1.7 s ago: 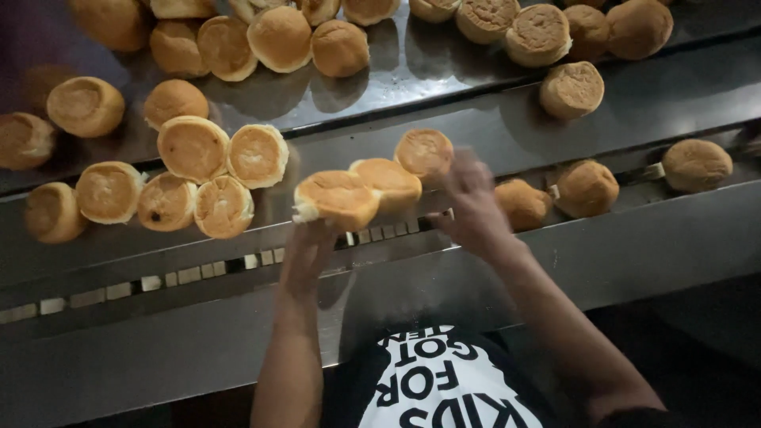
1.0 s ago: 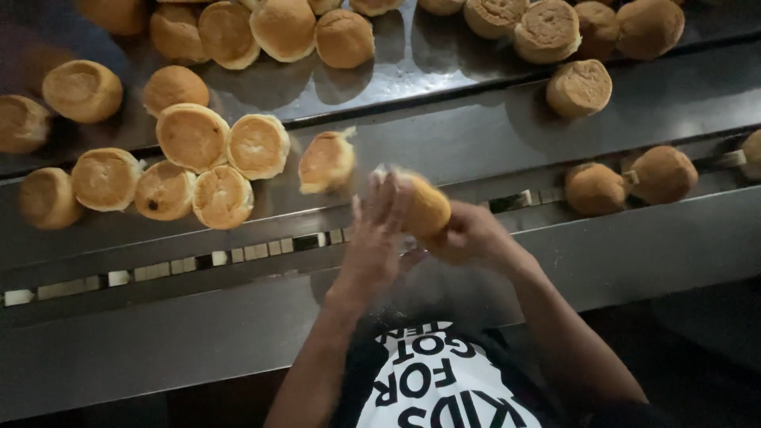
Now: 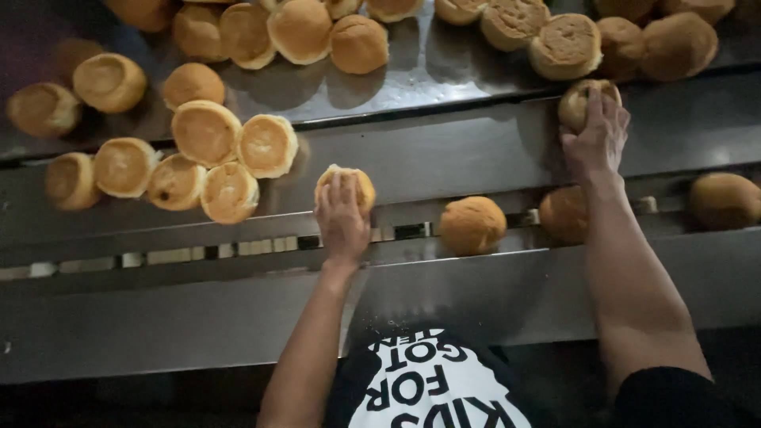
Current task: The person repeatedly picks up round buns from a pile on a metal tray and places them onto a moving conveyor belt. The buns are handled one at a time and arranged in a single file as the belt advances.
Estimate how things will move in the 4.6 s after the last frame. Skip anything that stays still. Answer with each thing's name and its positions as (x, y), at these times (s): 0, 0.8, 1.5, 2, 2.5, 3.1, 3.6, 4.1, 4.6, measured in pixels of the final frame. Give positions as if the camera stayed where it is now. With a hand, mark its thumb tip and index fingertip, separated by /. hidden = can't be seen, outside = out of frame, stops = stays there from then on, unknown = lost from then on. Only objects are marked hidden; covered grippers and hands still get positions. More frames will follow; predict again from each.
round golden bun: (345, 190) (299, 251) stops
round golden bun: (589, 105) (399, 237) (333, 256) (333, 256) (333, 256) (333, 256) (333, 256) hidden hidden
round golden bun: (268, 146) (268, 146) (349, 195) (378, 174) (509, 228) stops
large golden bun: (206, 132) (206, 132) (330, 154) (298, 165) (303, 189) (339, 233) (404, 236) (449, 202) (449, 202)
bun with dark spot: (177, 182) (177, 182) (272, 162) (248, 147) (259, 173) (305, 206) (291, 207) (349, 212) (426, 230)
round golden bun: (230, 193) (230, 193) (309, 206) (252, 196) (259, 214) (249, 253) (216, 213) (284, 238) (313, 242)
left hand: (361, 209)/(351, 174) (291, 225)/(270, 211) (311, 237)/(316, 207) (257, 217)/(252, 197) (272, 230)/(273, 206) (262, 255)/(269, 234) (236, 220)/(232, 197) (284, 237)/(285, 219) (318, 238)/(308, 223)
right hand: (563, 132)/(595, 87) (436, 230)/(442, 221) (356, 225)/(341, 194) (435, 176)/(429, 166) (432, 225)/(437, 199) (401, 209)/(399, 197) (454, 215)/(468, 191) (370, 231)/(370, 192) (453, 236)/(458, 206)

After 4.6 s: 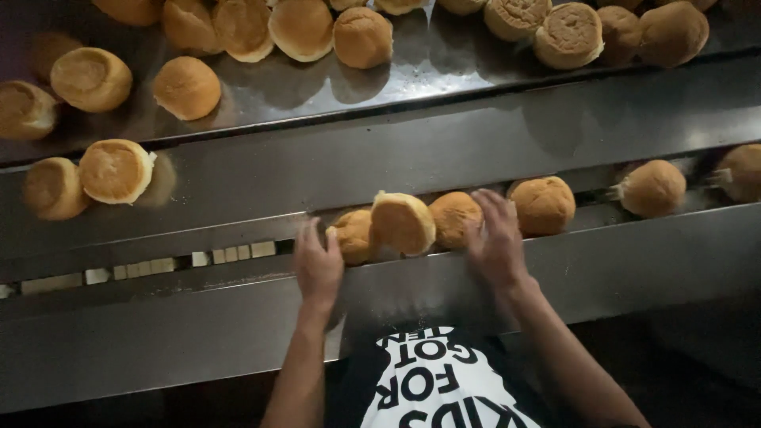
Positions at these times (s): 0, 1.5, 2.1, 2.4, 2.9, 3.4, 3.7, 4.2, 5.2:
bun with dark spot: (454, 219) (697, 169) (697, 169) (697, 169) hidden hidden hidden hidden hidden
round golden bun: (353, 235) (342, 211) (599, 205) (599, 205) (599, 205) (599, 205) (599, 205) (599, 205) hidden
round golden bun: (117, 171) (279, 197) (385, 218) (410, 221) (453, 214) (508, 217) stops
round golden bun: (56, 188) (210, 183) (290, 216) (312, 233) (632, 197) stops
round golden bun: hidden hidden (253, 111) (253, 111) (268, 132) (345, 260) (229, 286) (394, 241) (394, 241)
round golden bun: hidden hidden (266, 56) (266, 56) (265, 70) (377, 197) (415, 177) (368, 242) (288, 248)
round golden bun: hidden hidden (279, 0) (279, 0) (279, 0) (379, 138) (450, 136) (423, 234) (488, 216)
round golden bun: hidden hidden (330, 92) (330, 92) (330, 92) (442, 135) (520, 156) stops
left hand: (331, 233)/(318, 218) (298, 209)/(264, 173) (290, 238)/(268, 217) (278, 252)/(270, 234) (315, 139)/(260, 86) (350, 272)/(366, 216) (288, 280)/(268, 234) (348, 280)/(303, 215) (311, 250)/(290, 222)
right hand: (468, 223)/(473, 194) (378, 251)/(361, 217) (399, 224)/(395, 192) (410, 268)/(399, 241) (440, 243)/(437, 227) (388, 235)/(371, 206) (415, 185)/(414, 169) (457, 211)/(442, 196) (476, 233)/(485, 208)

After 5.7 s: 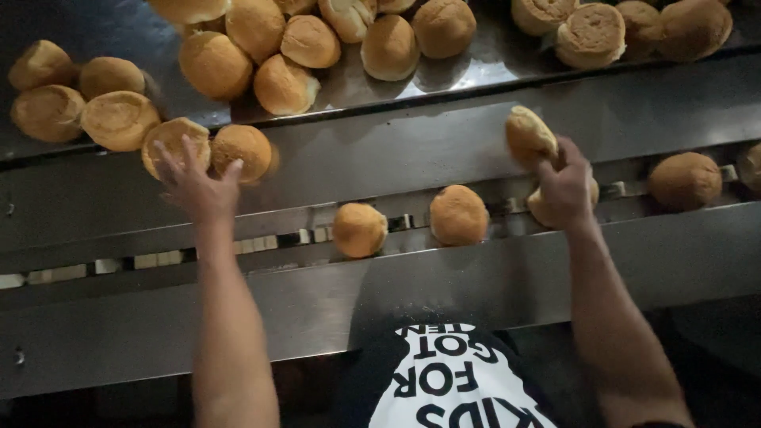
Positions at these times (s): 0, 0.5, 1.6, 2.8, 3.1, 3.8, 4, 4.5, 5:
round golden bun: (530, 134) (344, 242) (723, 144) stops
round golden bun: (176, 149) (283, 154) (328, 232) (653, 156) stops
round golden bun: (241, 152) (343, 168) (344, 173) (308, 35) stops
round golden bun: (590, 36) (590, 36) (590, 36) (590, 36) (591, 21) (439, 202) (417, 277) (437, 289) (491, 286)
round golden bun: (543, 11) (543, 11) (543, 11) (543, 11) (543, 11) (428, 153) (385, 222) (388, 244) (367, 252)
round golden bun: hidden hidden hidden outside outside (498, 91) (464, 154) (395, 209) (433, 174)
round golden bun: (285, 84) (285, 84) (285, 84) (285, 84) (376, 105) (395, 159) stops
round golden bun: (310, 42) (310, 42) (310, 42) (310, 42) (412, 61) (417, 110) stops
round golden bun: hidden hidden hidden (263, 18) (364, 31) (374, 51) stops
large golden bun: hidden hidden hidden outside outside (332, 22) stops
left hand: (241, 164)/(182, 136) (344, 171)/(318, 160) (321, 249)/(327, 232) outside (373, 43)/outside (385, 146)/(400, 139) (377, 224)/(369, 189) (362, 234)/(344, 219) (373, 228)/(375, 197)
right hand: (530, 159)/(534, 145) (354, 228)/(363, 245) (360, 208)/(356, 162) (443, 152)/(449, 118) (556, 46)/outside (433, 200)/(429, 192) (410, 279)/(415, 281) (423, 287)/(420, 291) (467, 289)/(460, 292)

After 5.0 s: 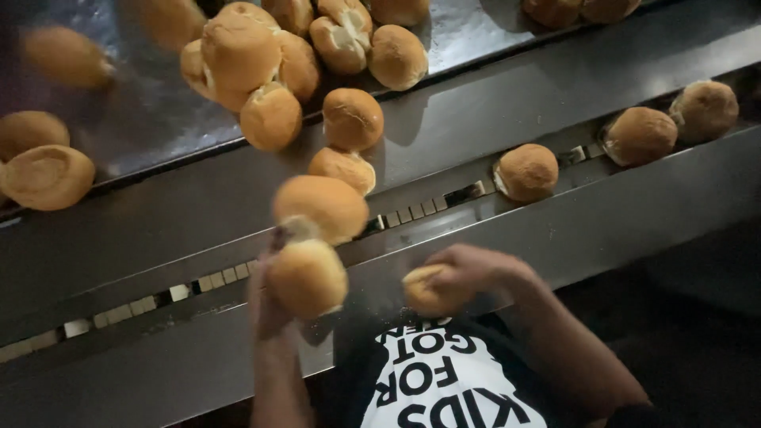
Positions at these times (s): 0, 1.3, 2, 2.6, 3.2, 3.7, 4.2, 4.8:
round golden bun: (435, 289) (637, 127) (637, 127) (637, 127) hidden hidden hidden hidden
round golden bun: (307, 278) (358, 235) (535, 103) stops
round golden bun: (320, 208) (470, 190) (528, 157) (528, 157) (528, 157) hidden hidden hidden
round golden bun: (342, 170) (342, 170) (305, 208) (292, 240) (607, 145) stops
round golden bun: (352, 118) (352, 118) (345, 118) (380, 215) (491, 147) stops
round golden bun: (398, 57) (398, 57) (398, 57) (398, 57) (398, 57) (303, 128) (227, 259) (403, 217)
round golden bun: (338, 45) (338, 45) (338, 45) (338, 45) (338, 45) (307, 111) (384, 219) (409, 218)
round golden bun: (346, 13) (346, 13) (346, 13) (346, 13) (343, 6) (326, 91) (397, 170) hidden
left hand: (320, 246)/(319, 213) (352, 239)/(346, 224) (314, 220)/(304, 199) (328, 248)/(282, 230) (348, 261)/(330, 232) (304, 209)/(286, 180) (264, 274)/(223, 265) (410, 259)/(404, 233)
right hand: (425, 290)/(421, 292) (458, 203)/(463, 182) (364, 149)/(351, 112) (404, 225)/(388, 216) (347, 35)/outside (351, 137)/(347, 89) (413, 192)/(417, 158) (436, 212)/(421, 209)

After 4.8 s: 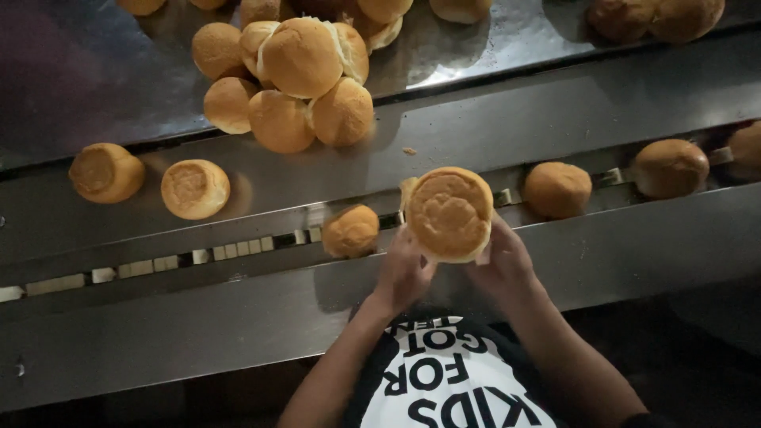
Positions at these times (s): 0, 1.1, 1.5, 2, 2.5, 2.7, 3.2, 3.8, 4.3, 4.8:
round golden bun: (449, 214) (366, 227) (523, 196) (523, 196) (523, 196) (523, 196) (523, 196) (523, 196) (523, 196) hidden
round golden bun: (281, 120) (281, 120) (269, 191) (242, 221) (287, 237) (287, 237) (287, 237) (408, 215) (600, 171) (600, 171)
round golden bun: (342, 113) (342, 113) (317, 193) (395, 253) (393, 290) (428, 293) (486, 201) (520, 211) stops
large golden bun: (301, 57) (301, 57) (283, 127) (345, 227) (390, 213) (359, 190) (331, 246) (315, 263) (406, 251) (434, 210)
round golden bun: (350, 52) (350, 52) (339, 130) (355, 195) (374, 222) (373, 224) (344, 288) (324, 307) (376, 298) (326, 228)
left hand: (439, 256)/(437, 229) (346, 243)/(341, 227) (285, 200)/(299, 203) (253, 227)/(211, 237) (398, 235)/(378, 203) (337, 197)/(339, 203) (308, 252)/(304, 241) (303, 278)/(292, 261) (380, 304)/(372, 263) (363, 247)/(351, 216)
right hand: (480, 211)/(466, 206) (343, 154)/(365, 98) (316, 211)/(314, 164) (411, 258)/(388, 219) (408, 289)/(380, 253) (445, 295)/(405, 255) (474, 198)/(511, 173) (396, 243)/(404, 201) (416, 257)/(408, 208) (440, 234)/(437, 192)

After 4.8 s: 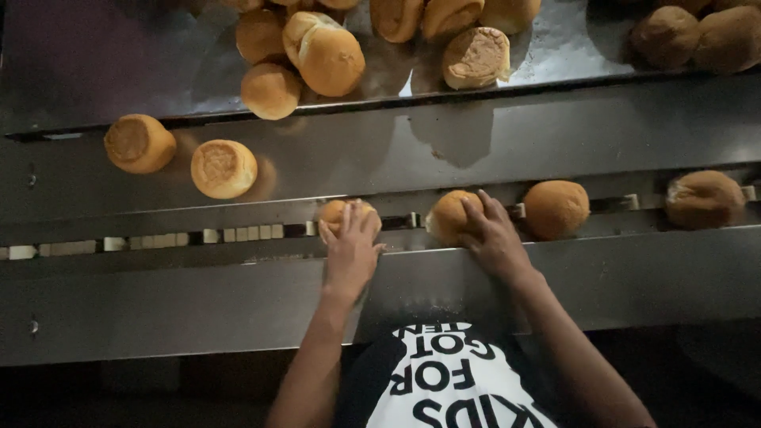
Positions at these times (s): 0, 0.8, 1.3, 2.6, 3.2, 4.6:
large golden bun: (457, 216) (518, 217) (518, 217) (518, 217) hidden hidden
round golden bun: (348, 222) (432, 219) (432, 219) (432, 219) (432, 219) hidden
round golden bun: (224, 169) (219, 169) (299, 231) (414, 216) stops
round golden bun: (477, 57) (467, 67) (398, 225) (501, 209) stops
round golden bun: hidden hidden hidden (554, 178) (632, 160) (524, 212)
round golden bun: hidden hidden (231, 79) (231, 79) (248, 95) (269, 226)
round golden bun: hidden hidden (208, 64) (208, 64) (217, 78) (312, 226)
round golden bun: hidden (157, 87) (157, 87) (157, 87) (212, 140) (438, 219)
left hand: (383, 245)/(374, 214) (257, 184)/(227, 161) (279, 229)/(275, 228) (253, 150)/(187, 132) (266, 123)/(240, 110) (261, 247)/(279, 225)
right hand: (461, 241)/(463, 199) (475, 101)/(470, 79) (417, 219)/(411, 219) (423, 238)/(423, 233) (607, 159)/(654, 137) (461, 210)/(484, 188)

